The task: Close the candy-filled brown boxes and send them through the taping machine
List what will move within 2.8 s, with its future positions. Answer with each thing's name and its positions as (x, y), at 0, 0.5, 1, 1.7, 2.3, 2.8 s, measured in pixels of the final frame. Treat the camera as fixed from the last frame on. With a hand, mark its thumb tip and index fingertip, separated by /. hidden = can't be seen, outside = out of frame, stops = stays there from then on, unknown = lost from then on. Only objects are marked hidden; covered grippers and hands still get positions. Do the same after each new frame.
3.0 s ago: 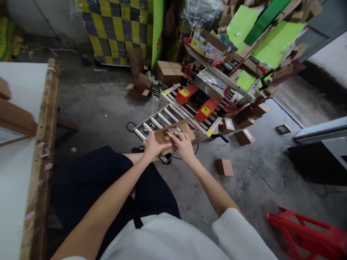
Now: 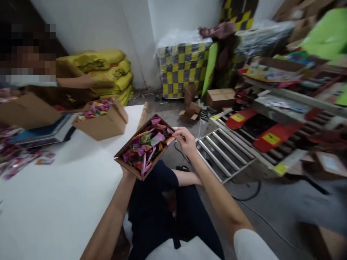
brown candy-filled box: (145, 147) (234, 165) (224, 163) (223, 166) (221, 165) (220, 172)
right hand: (175, 133)/(173, 136) (265, 162)/(260, 163) (237, 159)/(241, 144) (234, 162)/(231, 154) (232, 156)/(231, 160) (224, 152)/(227, 148)

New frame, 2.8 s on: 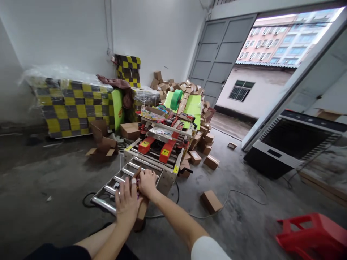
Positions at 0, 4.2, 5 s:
brown candy-filled box: hidden (143, 185) (134, 191)
right hand: (139, 180)/(141, 175) (157, 176)/(155, 171) (146, 188)/(149, 185)

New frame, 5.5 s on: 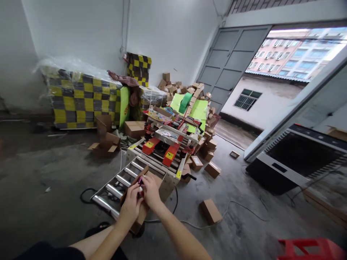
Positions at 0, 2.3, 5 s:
brown candy-filled box: (142, 199) (152, 160) hidden
brown candy-filled box: hidden outside (146, 187)
left hand: (141, 197)/(143, 190) (59, 259)/outside (138, 196)/(119, 181)
right hand: (142, 185)/(139, 179) (143, 163)/(142, 155) (168, 185)/(166, 183)

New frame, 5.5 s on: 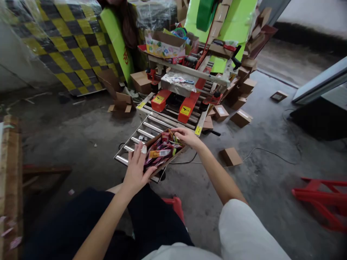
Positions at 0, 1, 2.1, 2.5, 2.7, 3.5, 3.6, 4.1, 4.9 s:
brown candy-filled box: (161, 152) (151, 160) (151, 163) (151, 162) (151, 162) (152, 160) (152, 161) (152, 161) (149, 162)
small pink and white packet: hidden hidden hidden hidden hidden hidden hidden (172, 130) (166, 138)
left hand: (154, 165)/(143, 145) (157, 167)/(152, 151) (155, 159)/(157, 158) (157, 162)/(162, 153) (156, 161)/(160, 153) (155, 160)/(156, 152) (155, 160)/(157, 152) (154, 159)/(156, 151) (153, 162)/(153, 150)
right hand: (173, 133)/(169, 131) (169, 146)/(167, 146) (164, 150)/(163, 145) (169, 144)/(169, 138) (171, 141)/(170, 137) (167, 140)/(166, 136) (167, 140)/(166, 137) (172, 130)/(173, 130) (160, 152)/(158, 153)

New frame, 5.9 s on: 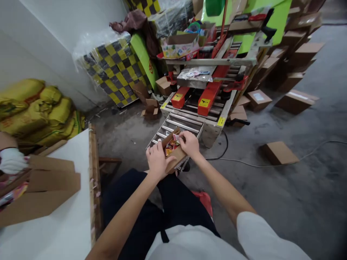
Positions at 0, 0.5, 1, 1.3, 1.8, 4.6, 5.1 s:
brown candy-filled box: (171, 150) (175, 153) (175, 152) (179, 142) (180, 142) hidden hidden
brown candy-filled box: (38, 190) (38, 190) (38, 190) (38, 190) (38, 190) hidden (86, 174)
small pink and white packet: (177, 138) (192, 103) (198, 79) hidden hidden hidden hidden
left hand: (174, 154)/(160, 142) (171, 157)/(172, 152) (177, 163)/(173, 154) (184, 151)/(178, 144) (163, 139)/(174, 138) unknown
right hand: (181, 138)/(180, 138) (193, 103)/(195, 105) (198, 78)/(197, 76) (184, 127)/(184, 114) (169, 160)/(170, 142) unknown

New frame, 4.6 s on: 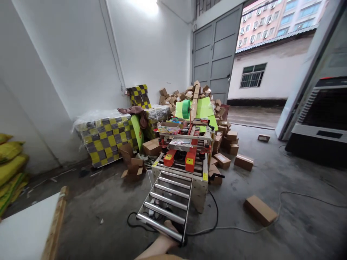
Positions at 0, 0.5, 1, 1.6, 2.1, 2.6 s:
brown candy-filled box: hidden (116, 221) (172, 202) (176, 204) (175, 206) (173, 207)

